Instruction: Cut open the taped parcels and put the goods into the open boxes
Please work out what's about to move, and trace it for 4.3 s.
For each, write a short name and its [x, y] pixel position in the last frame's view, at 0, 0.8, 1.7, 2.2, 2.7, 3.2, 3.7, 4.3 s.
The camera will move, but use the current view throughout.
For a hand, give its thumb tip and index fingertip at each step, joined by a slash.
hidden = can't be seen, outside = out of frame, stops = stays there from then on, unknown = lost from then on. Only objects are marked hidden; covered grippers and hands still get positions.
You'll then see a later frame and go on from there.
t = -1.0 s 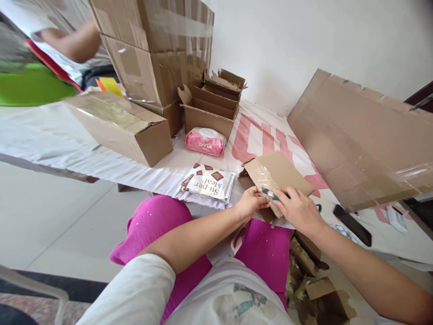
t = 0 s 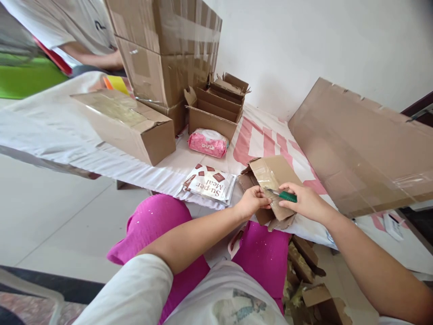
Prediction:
small cardboard box: [272, 187] [269, 187] [273, 198] [278, 198] [277, 197] [276, 195] [275, 191] [278, 196]
green utility knife: [286, 196] [281, 183] [274, 177] [281, 168] [281, 164] [274, 158] [294, 156] [276, 161]
left hand: [278, 202]/[269, 194] [277, 195]/[265, 191] [268, 190]/[263, 192] [266, 190]/[261, 190] [265, 190]/[260, 191] [262, 188]/[258, 190] [261, 189]/[256, 191] [266, 195]/[260, 195]
right hand: [282, 203]/[279, 192] [273, 190]/[276, 177] [268, 182]/[268, 177] [271, 176]/[272, 170] [272, 172]/[271, 167] [267, 168]/[267, 163] [276, 164]/[279, 161] [264, 176]/[268, 171]

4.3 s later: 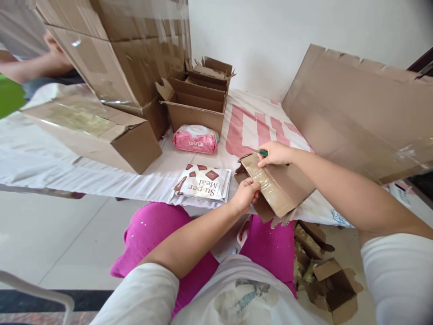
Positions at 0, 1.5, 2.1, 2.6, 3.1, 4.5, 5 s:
small cardboard box: [276, 186] [267, 163] [275, 172] [288, 152] hidden [208, 148] [208, 148]
green utility knife: [262, 153] [309, 215] [310, 188] stops
white Super Meal packet: [203, 182] [203, 182] [203, 182] [203, 182] [203, 182] [256, 195] [271, 152]
left hand: [263, 187]/[257, 188] [255, 168]/[249, 168] [261, 170]/[254, 173] [250, 170]/[251, 161] [54, 143]/[44, 132] [251, 201]/[240, 192] [262, 153]/[252, 146]
right hand: [259, 166]/[262, 160] [312, 216]/[306, 211] [299, 185]/[308, 163] [308, 160]/[307, 162] unknown

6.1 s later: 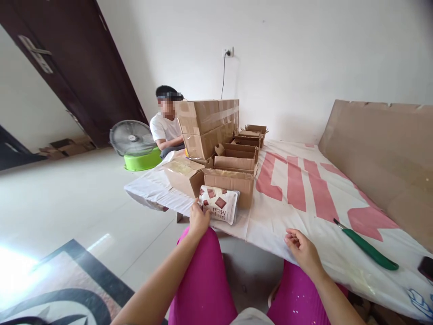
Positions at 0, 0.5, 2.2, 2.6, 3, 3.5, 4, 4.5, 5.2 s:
small cardboard box: [229, 182] [229, 182] [229, 182] [229, 182] [237, 149] [242, 149] [242, 155] stops
white Super Meal packet: [219, 204] [221, 201] hidden [229, 182] [234, 177] [240, 168] [233, 168] stops
taped cardboard parcel: [184, 176] [184, 176] [184, 176] [184, 176] [184, 176] [184, 176] [184, 176] [189, 176] [237, 204]
open cardboard box with notched flaps: [237, 152] [237, 152] [237, 152] [237, 152] [242, 140] [244, 138] stops
open cardboard box with ragged flaps: [246, 141] [246, 141] hidden [250, 136] [252, 131] stops
left hand: [209, 211]/[201, 199] [219, 213]/[217, 195] unknown

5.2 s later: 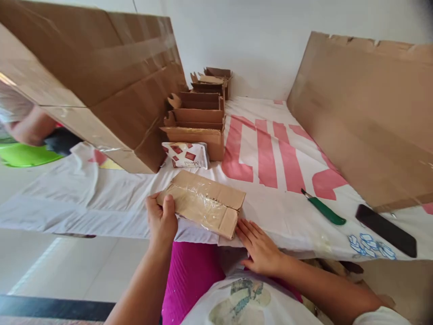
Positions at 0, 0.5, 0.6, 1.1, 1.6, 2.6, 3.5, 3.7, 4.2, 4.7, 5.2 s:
green utility knife: [325, 209] [325, 209] [325, 209] [309, 195] [217, 196] [284, 202] [323, 213] stops
taped cardboard parcel: [202, 204] [254, 209] [253, 207] [257, 206] [255, 207] [254, 206] [260, 206] [264, 205] [266, 205] [270, 204] [268, 202]
left hand: [169, 195]/[164, 195] [215, 216]/[211, 205] [216, 217]/[213, 205] [216, 221]/[215, 207] [214, 222]/[212, 207] [218, 221]/[214, 207] [219, 220]/[205, 204] [218, 221]/[206, 203] [203, 201]/[204, 201] [218, 212]/[217, 200] [218, 207]/[222, 206]
right hand: [240, 261]/[235, 230] [293, 215]/[287, 209] [301, 207]/[299, 202] [314, 197]/[311, 190] [246, 193]/[225, 189] [301, 202]/[280, 199] [294, 211]/[292, 197] [289, 228]/[288, 209] [279, 233]/[279, 228] unknown

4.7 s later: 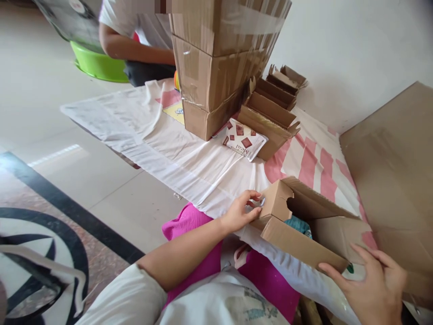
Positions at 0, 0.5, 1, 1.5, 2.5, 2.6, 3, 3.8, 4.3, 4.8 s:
taped cardboard parcel: [308, 228] [300, 225] [305, 229] [303, 227] [302, 225] [301, 225] [301, 224] [302, 224] [301, 222] [315, 232]
left hand: [261, 210]/[262, 198] [258, 204]/[262, 205] [270, 207]/[261, 197] [264, 201]/[259, 193] [259, 206]/[262, 200] [259, 207]/[262, 199] [260, 204]/[259, 198] [261, 203]/[262, 199] [260, 198]/[262, 199] [264, 264]/[265, 267]

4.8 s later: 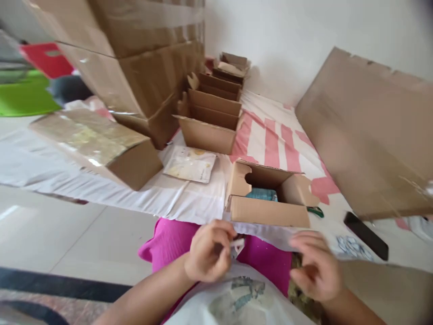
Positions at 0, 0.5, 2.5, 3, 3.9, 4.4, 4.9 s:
white Super Meal packet: [190, 164] [190, 164] [214, 136] [218, 130] stops
taped cardboard parcel: [269, 196] [269, 196] [269, 196] [276, 195] [272, 196] [230, 176] [203, 164]
blue and white snack bag: [262, 195] [262, 195] [262, 195] [262, 195] [251, 193] [258, 200] [265, 207]
left hand: [230, 241]/[229, 243] [253, 251]/[254, 254] [197, 127]/[197, 131] [212, 155]/[205, 150] [236, 184]/[230, 160] [190, 163]/[187, 157] [158, 184]/[160, 180]
right hand: [287, 264]/[297, 239] [316, 230]/[314, 233] [322, 220]/[325, 212] [296, 222]/[292, 214] [264, 199]/[261, 198] unknown

